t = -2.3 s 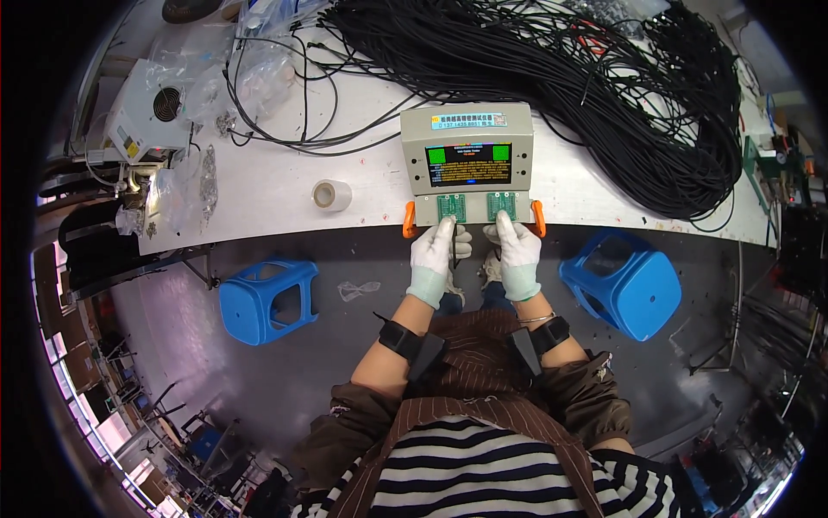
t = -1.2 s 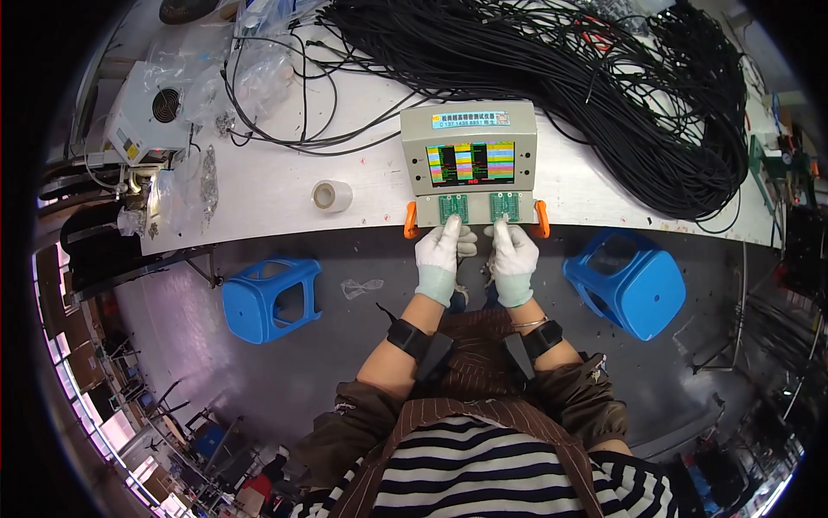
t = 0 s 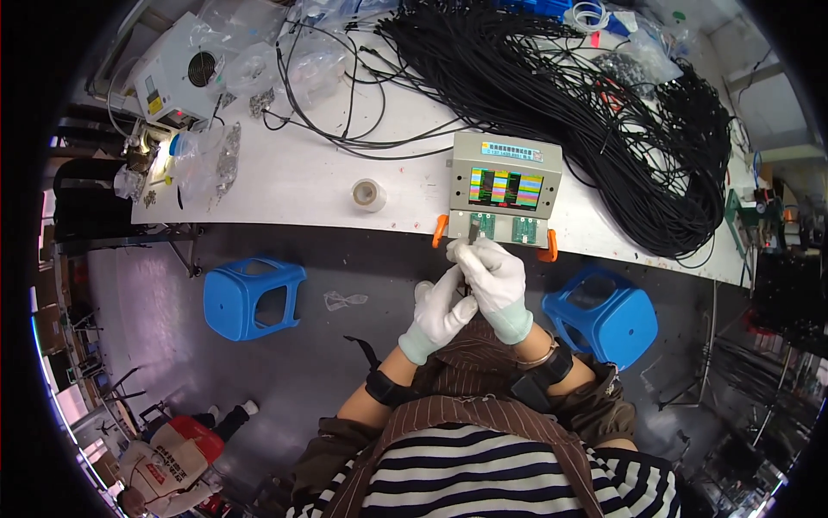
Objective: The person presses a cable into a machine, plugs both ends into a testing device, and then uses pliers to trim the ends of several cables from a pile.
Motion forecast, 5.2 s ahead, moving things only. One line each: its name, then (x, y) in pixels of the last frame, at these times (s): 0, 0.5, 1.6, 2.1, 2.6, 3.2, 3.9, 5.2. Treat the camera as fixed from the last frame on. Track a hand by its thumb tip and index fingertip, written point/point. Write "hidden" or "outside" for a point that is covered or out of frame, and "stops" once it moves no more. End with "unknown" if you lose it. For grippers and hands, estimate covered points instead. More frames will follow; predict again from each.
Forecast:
black cable with connectors: (466, 282) (508, 230) (565, 355) (700, 394) (750, 348) (733, 285) (709, 282) (688, 269)
left hand: (478, 299)/(463, 259) (439, 287)/(449, 282) (483, 320)/(485, 326) (566, 305)/(556, 315) (664, 278)/(650, 286) (693, 263)/(682, 269) (687, 249)/(681, 254) (693, 262)/(690, 259)
right hand: (456, 253)/(454, 261) (545, 185)/(542, 173) (758, 383)/(766, 374) unknown

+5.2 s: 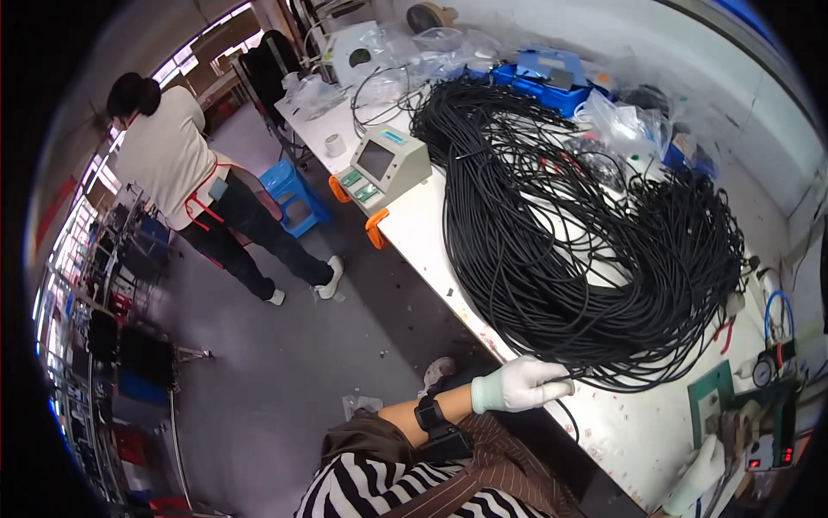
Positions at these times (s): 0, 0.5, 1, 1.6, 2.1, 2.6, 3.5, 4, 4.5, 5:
black cable with connectors: (573, 425) (577, 418) (576, 419) (574, 437) (605, 451) stops
left hand: (566, 387)/(568, 387) (571, 386)/(575, 385) (566, 381)/(573, 381) (559, 391)/(568, 385) (542, 366)/(546, 372) (536, 365)/(542, 370) (534, 366)/(541, 372) (535, 369)/(543, 374) (537, 370)/(545, 375) (576, 370)/(591, 373)
right hand: (711, 436)/(700, 440) (710, 444)/(720, 433) (710, 444)/(719, 432) (704, 455)/(717, 445) (703, 451)/(715, 437) (700, 449)/(714, 433) (701, 449)/(705, 445) (696, 450)/(689, 455) (698, 451)/(689, 456) (699, 443)/(687, 450)

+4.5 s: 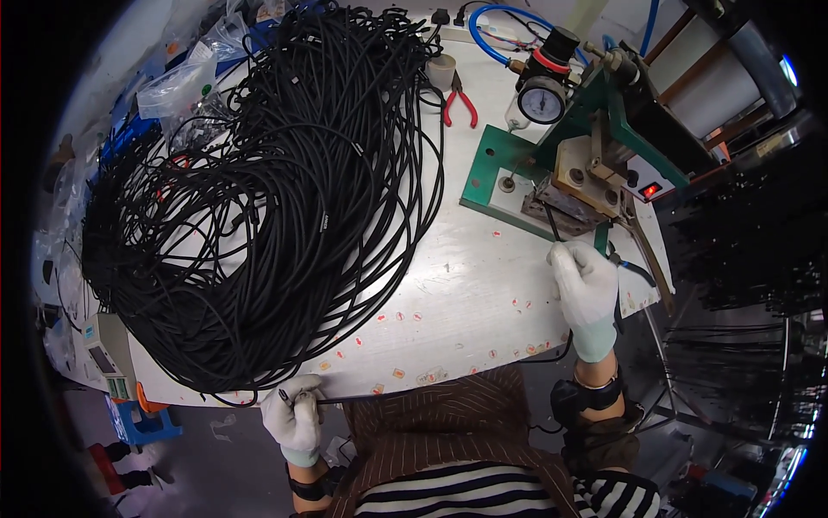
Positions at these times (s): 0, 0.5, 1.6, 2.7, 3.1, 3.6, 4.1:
black cable with connectors: (433, 386) (433, 391) (411, 367) (391, 359) (339, 438) (227, 447) (144, 395)
blue and black cutting pliers: (624, 268) (624, 268) (624, 268) (496, 399) (445, 457) (291, 428) (162, 381)
left hand: (298, 390)/(311, 379) (301, 375)/(320, 355) (367, 313)/(390, 312) (406, 364)/(417, 345) (349, 437)/(356, 413) (229, 437)/(213, 413) (151, 395)/(137, 359)
right hand: (556, 249)/(551, 259) (546, 244)/(540, 258) (445, 390)/(440, 384) (508, 424)/(490, 371) (471, 469)/(439, 424) (338, 442)/(288, 376) (200, 388)/(177, 355)

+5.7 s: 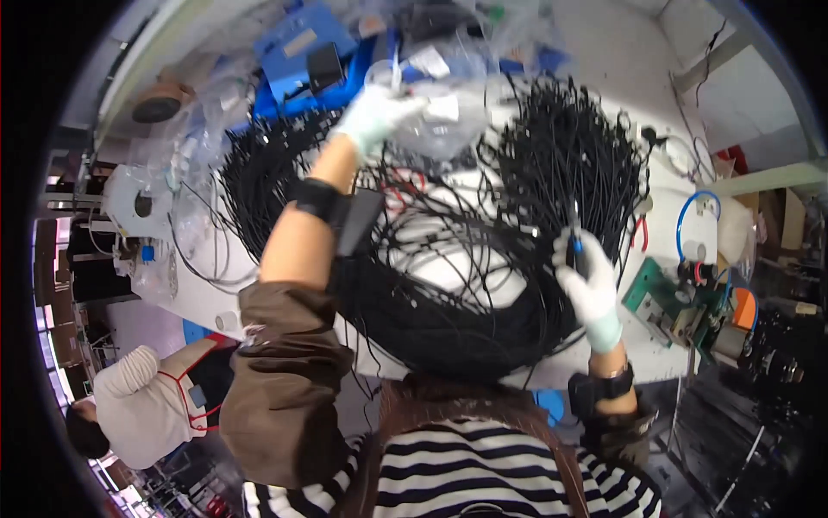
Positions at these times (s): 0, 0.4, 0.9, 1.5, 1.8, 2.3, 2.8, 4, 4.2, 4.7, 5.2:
black cable with connectors: (384, 168) (362, 248) (419, 348) (367, 399) (314, 368) (528, 351) (324, 234) (386, 357) (393, 352) (406, 353) (398, 275)
blue and black cutting pliers: (578, 246) (442, 317) (468, 277) (736, 241) (712, 253) (684, 376) (302, 160) (435, 411) (481, 389) (440, 323) (414, 289)
clear plastic bag of connectors: (440, 110) (429, 123) stops
left hand: (414, 104)/(405, 105) (370, 243)/(395, 250) (373, 359)/(399, 361) (200, 416)/(215, 416) (136, 365)/(140, 355) (291, 281)/(273, 194) (234, 281)/(260, 271) (361, 287)/(389, 292) (349, 286)/(372, 293) (402, 356)/(412, 359) (387, 271)/(387, 241)
right hand: (559, 268)/(560, 229) (458, 334)/(420, 285) (504, 348)/(399, 291) (732, 274)/(718, 214) (709, 278)/(699, 240) (653, 435)/(635, 361) (328, 235)/(321, 202) (451, 421)/(426, 404) (493, 413)/(469, 397) (451, 361)/(409, 330) (412, 306)/(399, 284)

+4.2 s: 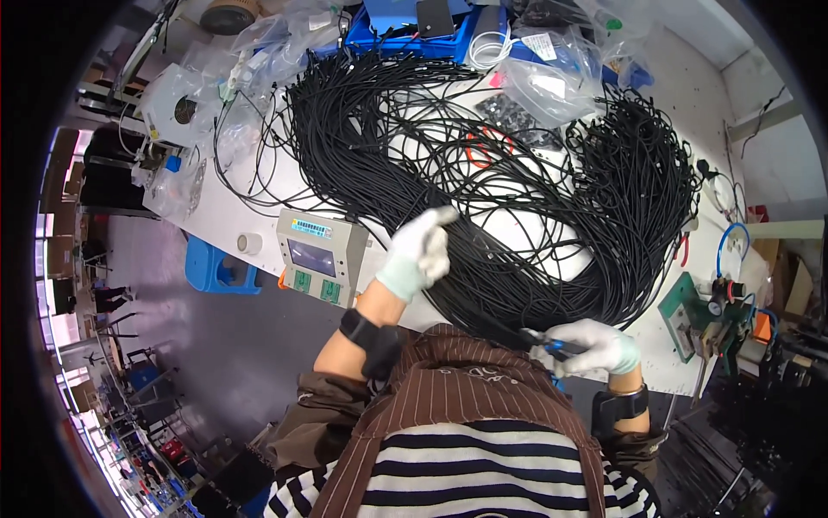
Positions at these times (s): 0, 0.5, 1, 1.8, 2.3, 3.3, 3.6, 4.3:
black cable with connectors: (472, 291) (503, 287) (515, 205) (486, 185) (495, 190) (471, 278) (467, 228) (494, 194)
blue and black cutting pliers: (555, 346) (556, 257) (520, 225) (524, 228) (520, 212) (520, 316) (524, 281) (524, 213)
left hand: (437, 214)/(458, 227) (493, 291)/(495, 301) (516, 192)/(516, 168) (490, 188)/(487, 181) (495, 190)/(495, 175) (465, 229)/(485, 237) (481, 222)/(493, 228) (497, 195)/(495, 188)
right hand: (565, 373)/(538, 355) (562, 296)/(517, 260) (519, 240)/(503, 219) (522, 251)/(524, 215) (520, 233)/(514, 211) (528, 333)/(521, 307) (523, 300)/(518, 266) (525, 233)/(523, 226)

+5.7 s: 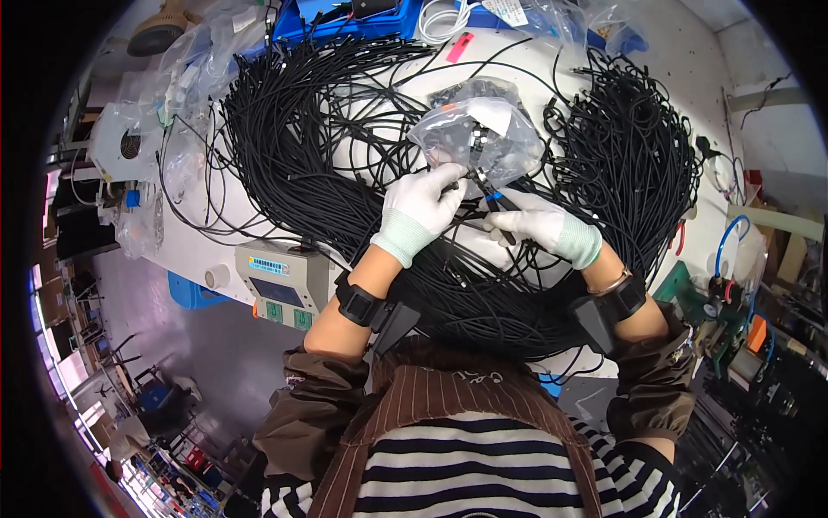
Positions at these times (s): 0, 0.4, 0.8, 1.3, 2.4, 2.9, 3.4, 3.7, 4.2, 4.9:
black cable with connectors: (455, 184) (447, 175) (433, 204) (433, 253) (454, 298) (447, 318) (436, 310) (418, 332) (406, 302) (469, 331)
blue and black cutting pliers: (493, 198) (484, 190) (500, 210) hidden (512, 311) (507, 317) (488, 321) (528, 281) (482, 288) (529, 273)
left hand: (462, 184)/(460, 173) (454, 176)/(449, 169) (452, 199)/(463, 213) (459, 250)/(474, 259) (476, 303)/(484, 292) (460, 310)/(462, 300) (451, 308)/(449, 303) (441, 338)/(441, 338) (426, 291)/(440, 296) (488, 337)/(485, 349)
right hand: (495, 218)/(487, 219) (483, 216)/(481, 217) (496, 227)/(509, 188) unknown

